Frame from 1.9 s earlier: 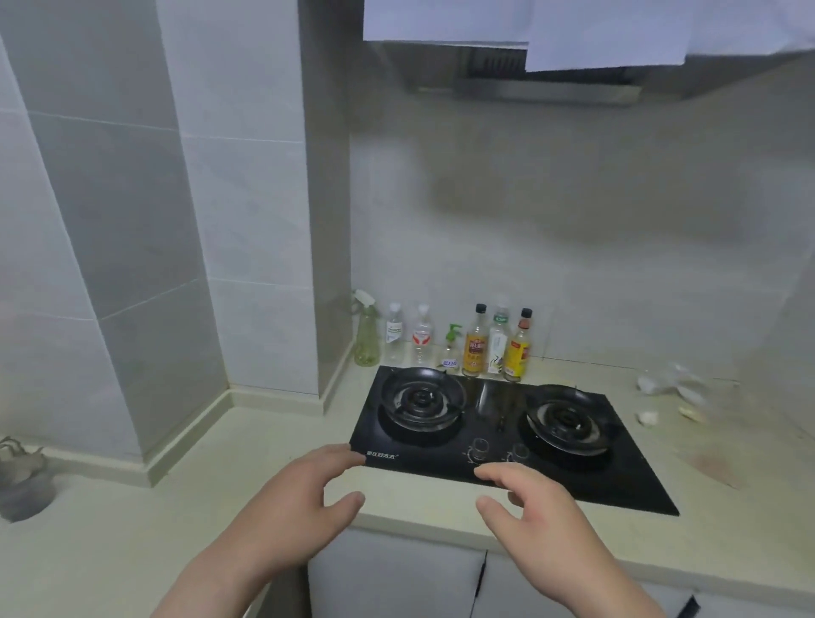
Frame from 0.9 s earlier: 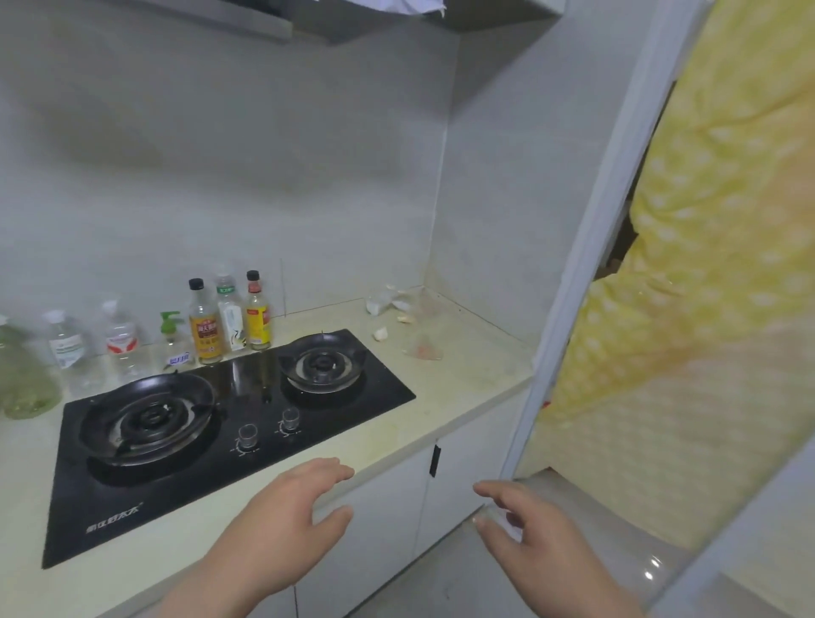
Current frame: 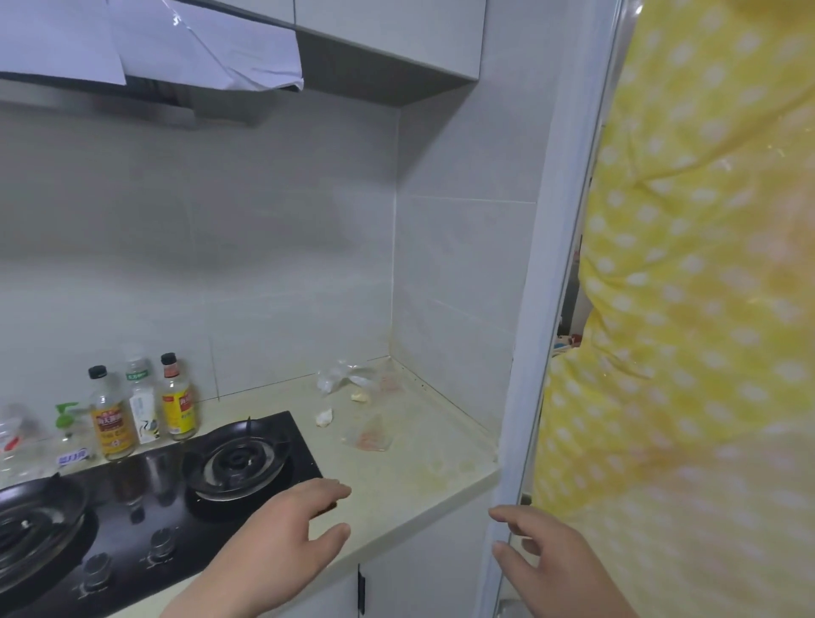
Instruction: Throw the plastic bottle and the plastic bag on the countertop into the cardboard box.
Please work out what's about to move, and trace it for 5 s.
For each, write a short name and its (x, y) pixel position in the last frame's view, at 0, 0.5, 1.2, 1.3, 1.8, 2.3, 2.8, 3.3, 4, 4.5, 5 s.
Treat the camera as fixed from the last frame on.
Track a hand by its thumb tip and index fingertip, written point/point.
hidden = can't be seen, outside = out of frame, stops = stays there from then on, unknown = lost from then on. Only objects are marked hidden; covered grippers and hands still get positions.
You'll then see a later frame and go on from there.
left hand: (351, 520)/(358, 478) (372, 431)/(374, 409) (366, 385)/(369, 367) (370, 383)/(369, 366) (401, 359)/(400, 347) unknown
right hand: (485, 541)/(483, 515) (462, 436)/(458, 415) (424, 390)/(421, 374) (423, 386)/(415, 373) (438, 363)/(435, 352) unknown

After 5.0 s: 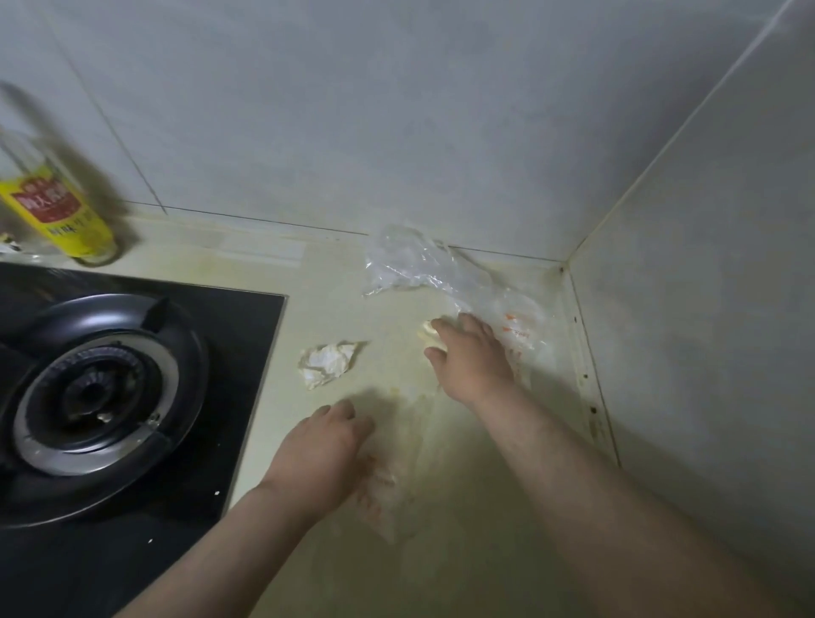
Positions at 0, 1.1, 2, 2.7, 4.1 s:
small clear plastic bag with orange print: (382, 478) (363, 390) (302, 409) outside hidden
large clear plastic bag: (443, 280) (442, 289) (491, 241) (638, 318) hidden
crumpled white tissue: (329, 363) (341, 355) (293, 358) (23, 577) hidden
crumpled yellowish tissue: (434, 334) (446, 318) (493, 326) (637, 513) hidden
left hand: (362, 449)/(371, 427) (330, 355)/(322, 357) (282, 372)/(257, 376) (11, 608)/outside unknown
right hand: (430, 349)/(432, 323) (441, 322)/(472, 289) (484, 336)/(484, 323) (598, 521)/(611, 538) unknown

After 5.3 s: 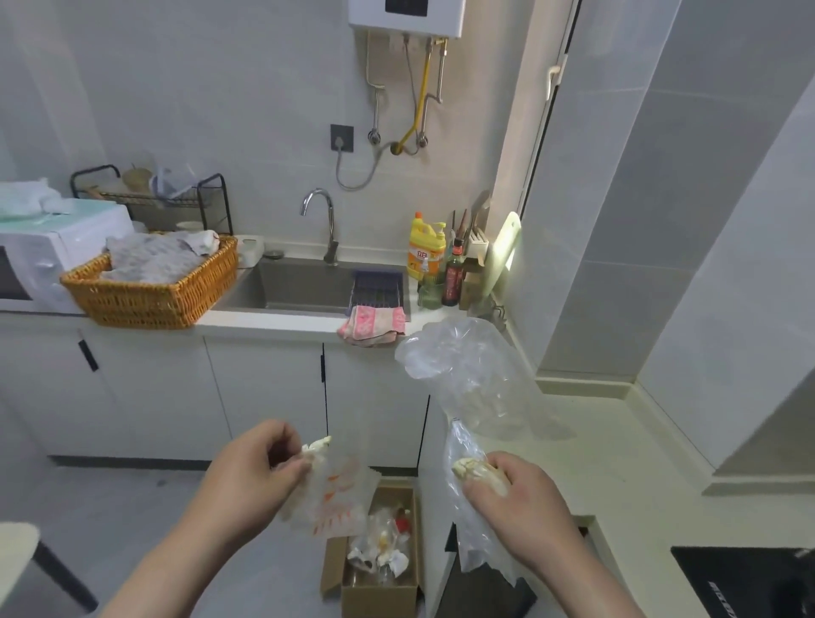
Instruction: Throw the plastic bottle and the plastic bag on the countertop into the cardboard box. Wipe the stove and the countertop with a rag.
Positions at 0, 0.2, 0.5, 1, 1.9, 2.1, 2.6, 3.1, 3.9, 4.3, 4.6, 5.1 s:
small clear plastic bag with orange print: (334, 491) (367, 436) (344, 397) (268, 333) (304, 343) (317, 373) (340, 466) (352, 506) (361, 518) (358, 505) (351, 482) (351, 482)
large clear plastic bag: (471, 401) (473, 365) (434, 337) (354, 305) (365, 338) (365, 368) (370, 453) (376, 497) (373, 507) (371, 501) stops
crumpled white tissue: (316, 446) (347, 403) (322, 374) (259, 320) (296, 352) (306, 383) (331, 478) (350, 516) (363, 527) (358, 518) (352, 497) (352, 497)
crumpled yellowish tissue: (479, 473) (479, 426) (441, 387) (356, 344) (362, 366) (364, 399) (371, 486) (376, 531) (372, 538) (368, 532) stops
left hand: (304, 460)/(293, 467) (327, 423)/(321, 425) (305, 401)/(298, 401) (259, 349)/(249, 347) (300, 376)/(293, 369) (307, 405)/(300, 403) (329, 495)/(327, 492) (352, 533)/(350, 529) (369, 541)/(370, 533) (362, 533)/(363, 526) (351, 511)/(354, 505) (335, 417)/(338, 408)
right hand: (465, 469)/(489, 498) (464, 427)/(485, 450) (430, 397)/(450, 411) (359, 357)/(369, 370) (367, 387)/(370, 392) (367, 419)/(370, 423) (373, 502)/(373, 506) (377, 544)/(379, 550) (378, 540)/(386, 536) (380, 538)/(383, 539) (369, 515)/(373, 510) (371, 417)/(375, 409)

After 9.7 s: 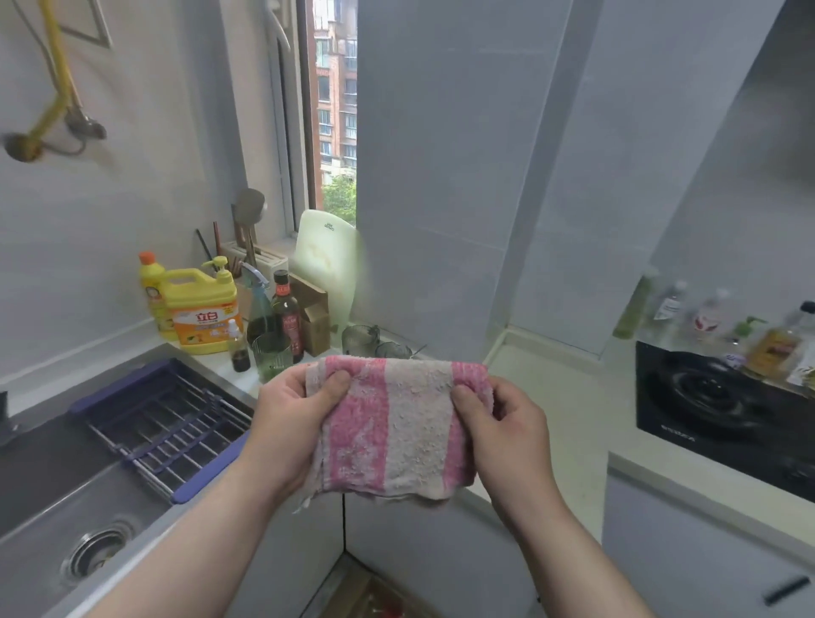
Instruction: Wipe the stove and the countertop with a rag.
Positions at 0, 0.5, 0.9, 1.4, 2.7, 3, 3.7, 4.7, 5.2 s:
pink and white striped rag: (395, 427) (480, 405) (497, 398) (574, 468) hidden outside outside outside outside
left hand: (349, 375)/(353, 370) (439, 342)/(445, 337) (465, 337)/(471, 335) (543, 389)/(550, 392) unknown
right hand: (455, 389)/(452, 389) (557, 382)/(553, 381) (573, 389)/(569, 375) (666, 476)/(660, 467) unknown

